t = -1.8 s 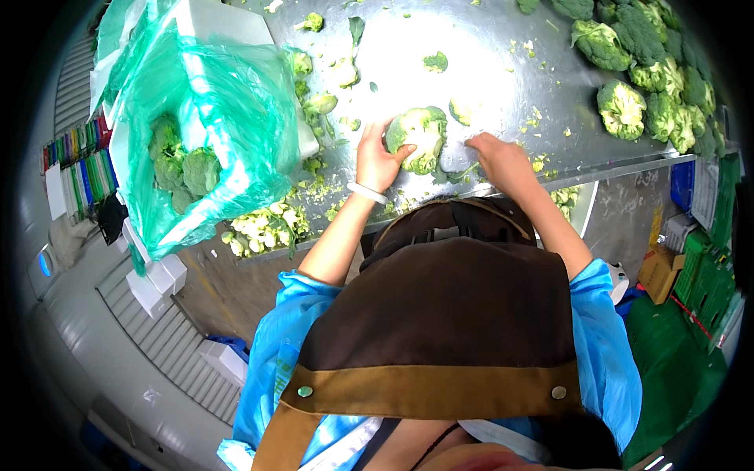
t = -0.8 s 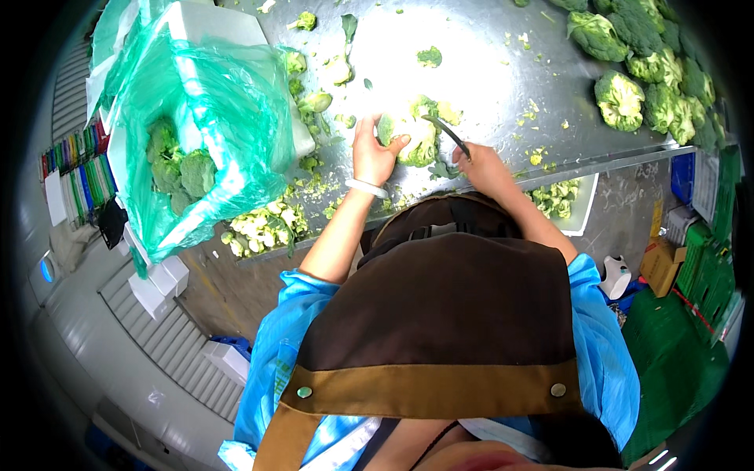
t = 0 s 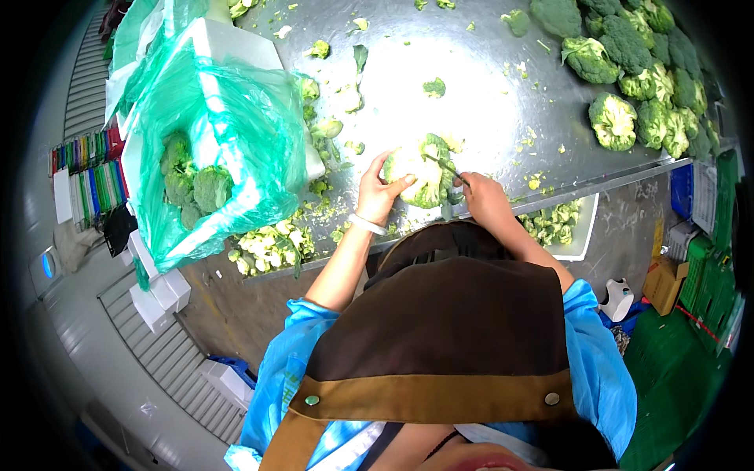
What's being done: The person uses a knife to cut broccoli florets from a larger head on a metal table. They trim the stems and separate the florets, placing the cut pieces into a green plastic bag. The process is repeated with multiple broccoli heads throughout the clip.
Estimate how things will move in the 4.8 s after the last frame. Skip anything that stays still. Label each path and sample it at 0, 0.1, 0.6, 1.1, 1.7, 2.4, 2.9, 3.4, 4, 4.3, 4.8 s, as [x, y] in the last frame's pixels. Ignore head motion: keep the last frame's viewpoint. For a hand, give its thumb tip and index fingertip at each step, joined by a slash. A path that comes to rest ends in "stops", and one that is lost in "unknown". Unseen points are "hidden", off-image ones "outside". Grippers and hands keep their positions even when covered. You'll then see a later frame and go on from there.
curved knife: [451, 172] [458, 162] [428, 186] [436, 173] [423, 135] [491, 157] [450, 131] [419, 138] [429, 160] [434, 165] [439, 171]
broccoli head: [419, 171] [422, 169] [405, 188] [359, 193] [389, 158] [400, 171] [379, 215] [394, 166] [381, 150] [387, 150] [405, 162]
left hand: [415, 179]/[400, 151] [417, 174]/[399, 150] [392, 193]/[383, 165] [357, 209]/[330, 176] [396, 173]/[360, 142] [377, 172]/[384, 155] [364, 222]/[366, 190] [399, 184]/[376, 149] [371, 155]/[383, 144] [392, 169]/[363, 142] [386, 162]/[407, 160]
right hand: [463, 187]/[458, 182] [461, 184]/[458, 177] [464, 179]/[435, 157] [416, 192]/[413, 160] [414, 177]/[417, 165] [490, 164]/[476, 144] [465, 148]/[448, 133] [405, 175]/[418, 159] [457, 170]/[441, 157] [454, 178]/[447, 173] [454, 183]/[451, 179]

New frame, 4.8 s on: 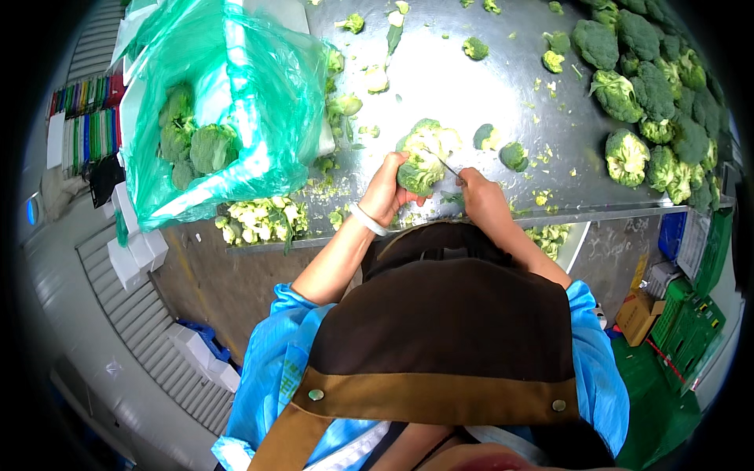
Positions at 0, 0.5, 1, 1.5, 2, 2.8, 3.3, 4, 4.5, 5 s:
curved knife: [451, 171] [461, 177] [478, 127] [506, 178] [504, 150] [474, 153] [515, 137] [512, 142] [541, 160] [535, 116]
broccoli head: [425, 157] [434, 159] [448, 161] [418, 163] [467, 190] stops
broccoli chunk: hidden hidden hidden [496, 150] [452, 140] [448, 124] [477, 147] [497, 138] [489, 128] [477, 84]
left hand: [405, 152]/[425, 155] [410, 153]/[434, 160] [431, 175]/[432, 144] [400, 157]/[428, 152] [441, 152]/[439, 126] [439, 152]/[436, 122] [454, 159]/[451, 134] [491, 146]/[489, 129] [497, 137]/[490, 124] [471, 96]/[469, 81]
right hand: [465, 186]/[462, 181] [468, 202]/[460, 204] [447, 162]/[457, 142] [489, 151]/[485, 148] [482, 164]/[486, 128] [497, 174]/[485, 162] [500, 159]/[505, 141] [501, 148]/[503, 147] [551, 133]/[538, 138] [507, 137]/[524, 107]

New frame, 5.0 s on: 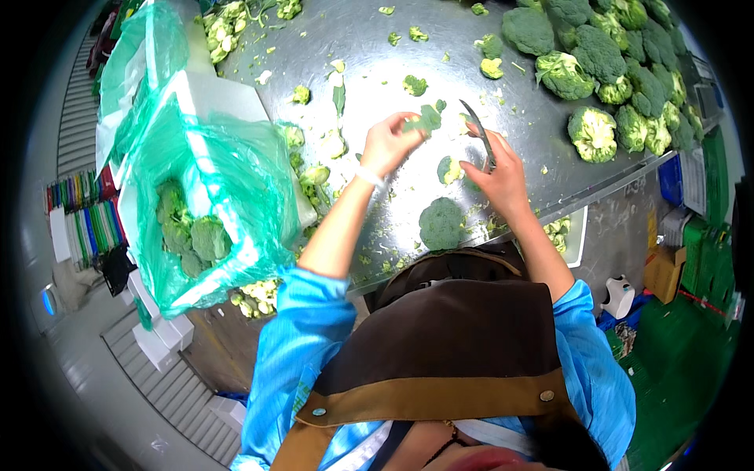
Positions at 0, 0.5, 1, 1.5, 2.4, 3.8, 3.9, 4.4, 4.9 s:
curved knife: [483, 135] [509, 132] [481, 174] [456, 192] [427, 200] [426, 194] [426, 195] [429, 197] [478, 157]
broccoli head: [442, 224] [442, 224] [433, 210] [389, 195] [412, 200] [407, 187] [411, 191] [420, 195] [444, 203]
broccoli chunk: [424, 120] [414, 157] hidden hidden hidden hidden hidden hidden hidden
left hand: [421, 135]/[416, 119] [410, 149]/[424, 145] [426, 223]/[434, 190] [386, 205]/[383, 181] [413, 212]/[409, 200] [404, 205]/[390, 182] [406, 209]/[395, 187] [417, 214]/[401, 193] [421, 215]/[412, 188]
right hand: [463, 165]/[470, 130] [472, 147]/[481, 131] [465, 200]/[468, 175] [440, 207]/[437, 189] [445, 218]/[447, 220] [444, 212]/[436, 206] [443, 214]/[437, 210] [441, 218]/[438, 219] [465, 183]/[460, 162]

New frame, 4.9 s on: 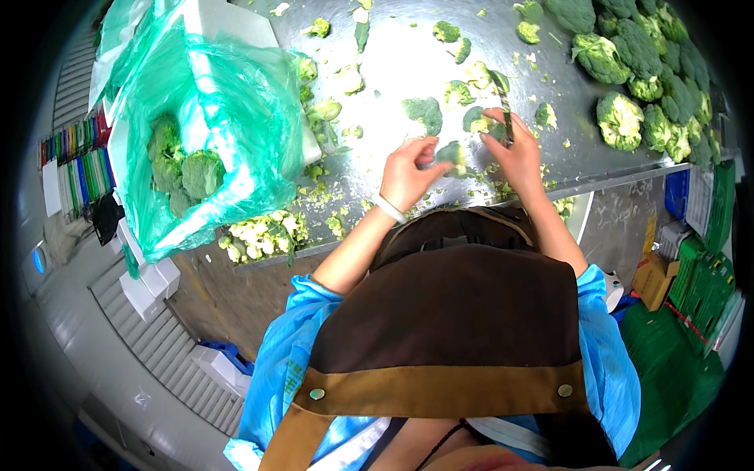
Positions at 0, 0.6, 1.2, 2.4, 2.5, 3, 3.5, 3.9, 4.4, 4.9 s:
curved knife: [507, 114] [451, 137] [444, 142] [473, 128] [481, 121] [567, 172] [508, 125] [507, 93] [606, 262] [540, 258]
broccoli chunk: [424, 114] [416, 122] [429, 136] [446, 146] [455, 148] [432, 138] hidden hidden hidden hidden
bunch of cut broccoli florets: hidden hidden hidden hidden hidden [485, 79] [466, 79] [458, 103] [575, 229] [555, 216]
left hand: [437, 164]/[431, 135] [412, 127]/[422, 123] [416, 146]/[422, 149] [433, 162]/[436, 126] [441, 166]/[441, 132] [424, 128]/[421, 123] [434, 81]/[462, 31] [437, 117]/[468, 83] [566, 246]/[604, 217] [501, 209]/[514, 205]
right hand: [489, 138]/[487, 116] [475, 151]/[463, 133] [460, 162]/[452, 157] [450, 173]/[462, 116] [450, 172]/[459, 131] [505, 167]/[518, 152] [490, 153]/[520, 115] [478, 129]/[503, 88] [580, 257]/[608, 235] [534, 251]/[536, 246]

